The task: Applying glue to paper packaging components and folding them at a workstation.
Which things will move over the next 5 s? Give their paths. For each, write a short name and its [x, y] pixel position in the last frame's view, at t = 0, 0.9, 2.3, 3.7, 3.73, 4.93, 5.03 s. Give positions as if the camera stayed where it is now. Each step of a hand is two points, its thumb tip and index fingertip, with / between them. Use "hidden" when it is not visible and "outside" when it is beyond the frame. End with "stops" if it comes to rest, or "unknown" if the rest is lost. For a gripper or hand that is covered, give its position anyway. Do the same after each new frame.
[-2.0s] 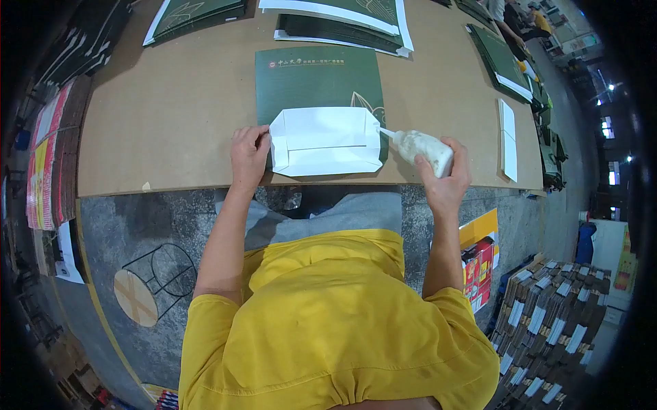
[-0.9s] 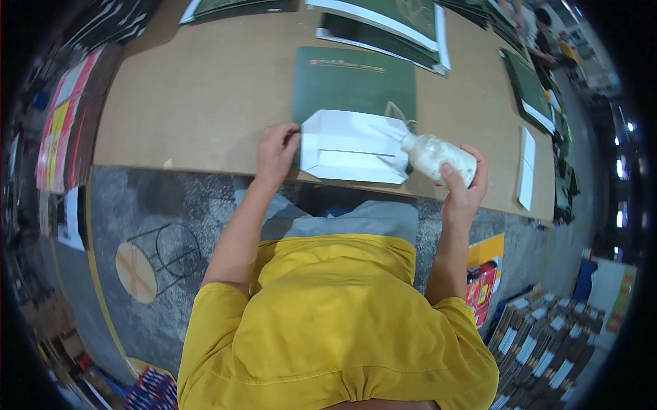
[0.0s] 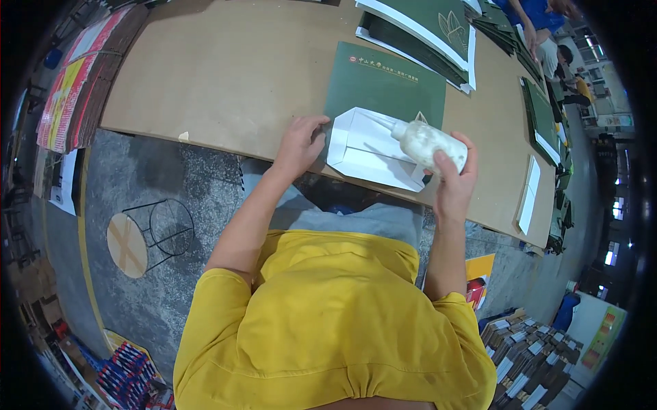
white glue squeeze bottle: [431, 146] [376, 169] [426, 197] [444, 205] [444, 204] [470, 182] [482, 190]
left hand: [323, 137]/[325, 121] [319, 161]/[330, 136] [312, 158]/[322, 133] [310, 156]/[320, 132] [311, 156]/[321, 132] [311, 152]/[321, 133] [309, 147]/[317, 131]
right hand: [435, 152]/[450, 133] [376, 176]/[390, 146] [423, 201]/[438, 181] [441, 208]/[460, 191] [440, 208]/[459, 191] [488, 190]/[478, 174] [491, 201]/[475, 181]

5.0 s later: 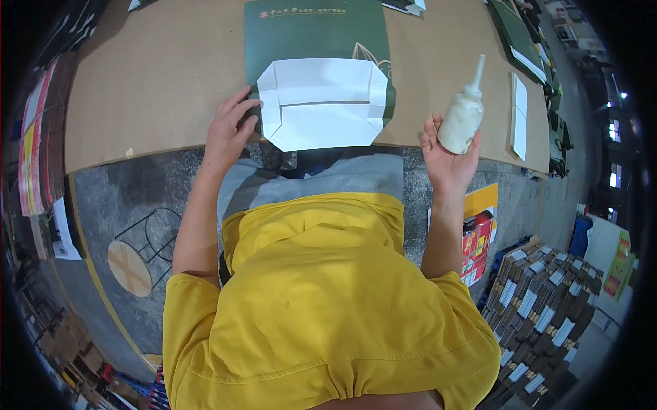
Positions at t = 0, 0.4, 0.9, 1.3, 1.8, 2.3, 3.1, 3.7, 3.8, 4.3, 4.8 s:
white glue squeeze bottle: [461, 119] [454, 103] [444, 97] [452, 104] stops
green paper bag with gold print: [319, 64] [323, 64] [323, 65] [322, 63] [321, 56] [316, 57] [312, 53] [92, 69] [93, 73] [85, 105] [75, 121]
left hand: [253, 118]/[256, 100] [251, 109]/[250, 80] [251, 107]/[254, 78] [248, 123]/[262, 102] [282, 121]/[268, 114] [287, 109]/[272, 95] [316, 129]/[310, 102] [125, 102]/[128, 99] [121, 107]/[120, 103] [67, 186]/[77, 174] [48, 195]/[59, 183]
right hand: [475, 130]/[451, 110] [451, 111]/[469, 112] [433, 104]/[456, 91] [389, 118]/[379, 94] [368, 118]/[376, 102] [338, 104]/[362, 86] [366, 91]/[390, 70] [206, 59]/[224, 36] [166, 78]/[173, 71] [122, 113]/[122, 104] [92, 146]/[94, 139]

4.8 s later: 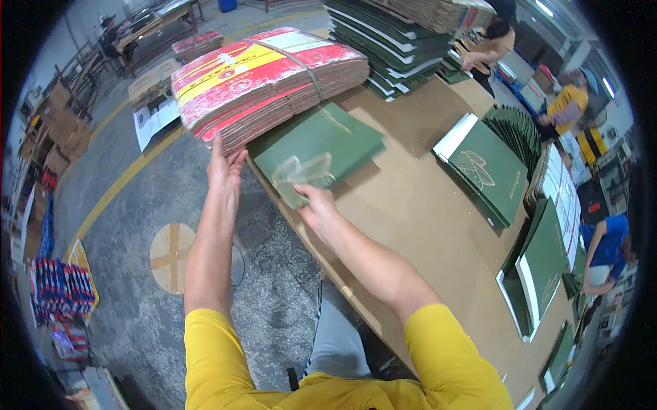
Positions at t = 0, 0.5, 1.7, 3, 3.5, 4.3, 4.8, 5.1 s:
green paper bag with gold print: [542, 256] [542, 256] [440, 336] [421, 325] [431, 333] [432, 331] [437, 326] [441, 323]
tied bundle of red and yellow flat cartons: [267, 84] [288, 91] stops
left hand: [215, 130]/[229, 137] [206, 161]/[212, 168] [455, 282]/[453, 277] [443, 256]/[437, 250] [441, 282]/[441, 255] [447, 282]/[461, 269] [453, 284]/[460, 265] [430, 315]/[437, 299]
right hand: [295, 183]/[298, 176] [372, 188]/[379, 179] [404, 385]/[434, 367] [434, 353]/[468, 336] [475, 345]/[493, 342] [482, 326]/[491, 323] [440, 358]/[468, 350] [440, 356]/[469, 348]

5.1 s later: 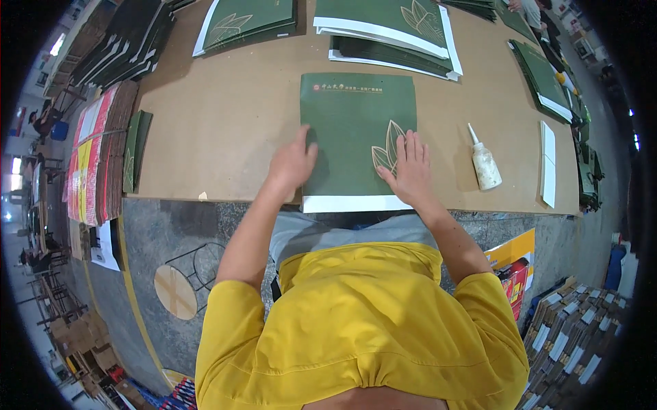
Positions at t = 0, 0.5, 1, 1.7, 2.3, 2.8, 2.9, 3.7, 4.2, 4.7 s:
green paper bag with gold print: [358, 140] [358, 141] [362, 139] [363, 145] [363, 129] [365, 129] [364, 127] [362, 142] [360, 136] [361, 130]
left hand: [312, 147]/[308, 129] [324, 170]/[313, 142] [293, 189]/[304, 176] [294, 187]/[301, 178] [290, 177]/[291, 166] [296, 178]/[299, 170] [296, 175]/[299, 167] [306, 168]/[304, 155] [332, 170]/[342, 150] [409, 179]/[406, 174]
right hand: [380, 167]/[403, 136] [395, 163]/[402, 141] [430, 183]/[419, 171] [431, 186]/[420, 179] [436, 169]/[422, 163] [325, 175]/[323, 173] [322, 176]/[320, 175] [365, 182]/[359, 174] [427, 181]/[422, 187] [424, 172]/[412, 174]

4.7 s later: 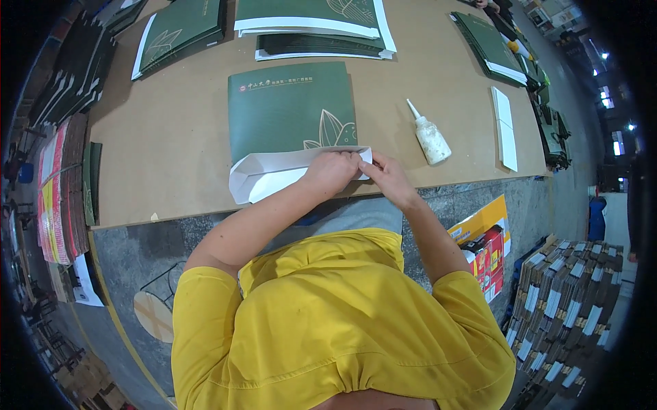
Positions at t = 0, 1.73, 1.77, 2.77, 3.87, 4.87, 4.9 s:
left hand: [351, 167]/[348, 162] [251, 172]/[248, 149] [248, 173]/[247, 150] [281, 177]/[285, 163] [264, 202]/[262, 189] [290, 180]/[281, 150] [287, 182]/[279, 152]
right hand: [363, 157]/[354, 160] [353, 146]/[346, 126] [357, 145]/[348, 126] [326, 163]/[317, 155] [348, 174]/[346, 167] [303, 169]/[300, 139] [308, 170]/[304, 138]

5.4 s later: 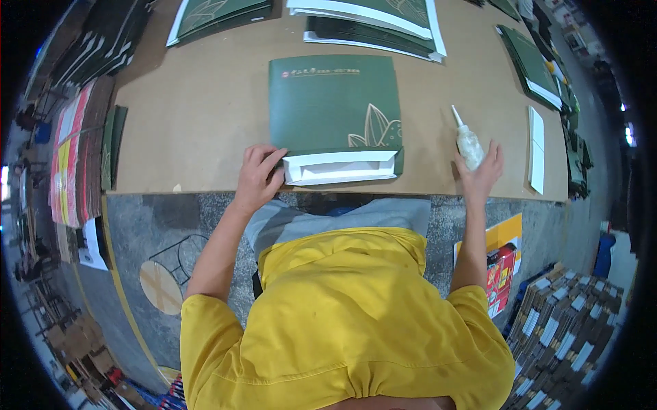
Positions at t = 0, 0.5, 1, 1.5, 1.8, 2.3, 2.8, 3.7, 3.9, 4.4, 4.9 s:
white glue squeeze bottle: [469, 146] [407, 144] [329, 148] [388, 141] [451, 155] [450, 154] [357, 173] [361, 186] [381, 184] [426, 181] [443, 173]
left hand: [280, 166]/[284, 150] [295, 143]/[293, 140] [301, 143]/[298, 138] [301, 143]/[299, 139] [293, 143]/[292, 139] [289, 147]/[289, 136] [298, 177]/[301, 149] [299, 177]/[303, 149] [295, 177]/[298, 149] [292, 177]/[295, 150] unknown
right hand: [463, 154]/[494, 141] [419, 149]/[425, 123] [342, 161]/[337, 135] [385, 156]/[404, 129] [450, 162]/[471, 145] [444, 162]/[463, 145] [365, 178]/[373, 149] [369, 190]/[370, 166] [384, 188]/[388, 165] [425, 185]/[435, 164] [445, 174]/[458, 156]

